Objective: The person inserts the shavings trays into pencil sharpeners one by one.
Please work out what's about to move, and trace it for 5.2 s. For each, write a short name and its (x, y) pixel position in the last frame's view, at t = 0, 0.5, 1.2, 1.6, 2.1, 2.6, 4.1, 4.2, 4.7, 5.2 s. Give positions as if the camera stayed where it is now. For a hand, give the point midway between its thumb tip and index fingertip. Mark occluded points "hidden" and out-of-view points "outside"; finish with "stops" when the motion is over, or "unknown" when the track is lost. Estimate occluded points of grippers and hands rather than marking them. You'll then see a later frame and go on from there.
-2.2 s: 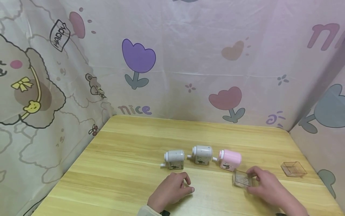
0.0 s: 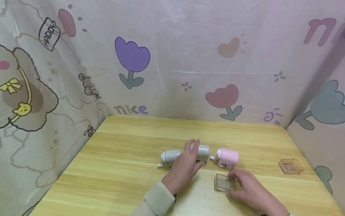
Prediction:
gray pencil sharpener: (201, 154) (201, 154) (201, 155) (202, 157) (203, 167) (202, 175) stops
left hand: (199, 152) (196, 153) (195, 152) (195, 155) (197, 164) (195, 173) (195, 178) stops
right hand: (225, 188) (225, 187) (225, 187) (225, 187) (225, 187) (225, 187) (221, 187) (220, 187) stops

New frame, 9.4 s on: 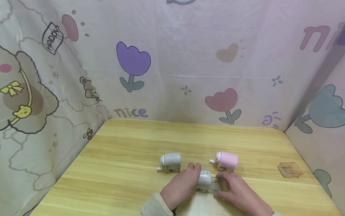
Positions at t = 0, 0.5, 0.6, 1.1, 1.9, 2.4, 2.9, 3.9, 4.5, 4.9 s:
right hand: (212, 187) (211, 188) (211, 189) (211, 188) (209, 187) (207, 188) (205, 188) (203, 186) (201, 186) (200, 186)

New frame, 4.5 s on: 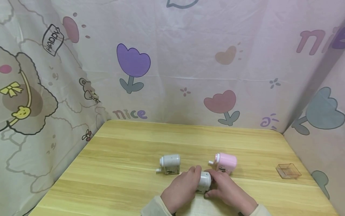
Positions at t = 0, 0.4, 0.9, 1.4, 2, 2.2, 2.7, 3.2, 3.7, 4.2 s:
gray pencil sharpener: (202, 182) (202, 182) (199, 178) (199, 164) (200, 164) (197, 162) stops
clear pink shavings tray: (288, 171) (288, 171) (288, 171) (288, 171) (288, 171) (288, 171) (283, 170) (279, 173) (265, 176) (248, 185)
left hand: (192, 183) (192, 183) (192, 178) (193, 163) (197, 162) (204, 165) (208, 178) (205, 198) (204, 204) (203, 204)
right hand: (201, 187) (199, 187) (206, 184) (235, 174) (273, 168) (280, 171) (284, 175) (284, 175) (268, 180) (250, 190)

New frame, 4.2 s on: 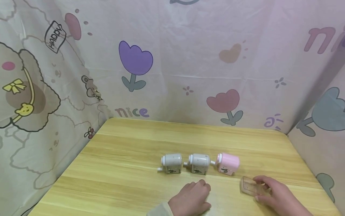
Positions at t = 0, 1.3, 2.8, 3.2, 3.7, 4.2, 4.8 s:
clear pink shavings tray: (251, 187) (240, 194) (241, 193) (241, 192) (241, 193) (240, 193) (232, 195)
pink pencil sharpener: (228, 164) (233, 164) (224, 193) (213, 193) stops
left hand: (204, 204) (224, 164) (214, 193) (201, 192) (200, 191) stops
right hand: (253, 191) (240, 199) (241, 198) (241, 199) (241, 199) (240, 198) (232, 199)

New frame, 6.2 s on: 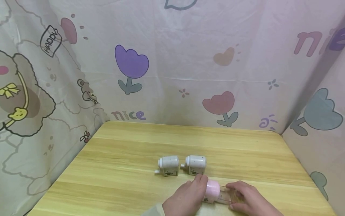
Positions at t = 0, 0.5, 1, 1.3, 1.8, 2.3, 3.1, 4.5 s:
right hand: (225, 200) (223, 199) (219, 199) (218, 199) (218, 200) (216, 199) (213, 200) (209, 200)

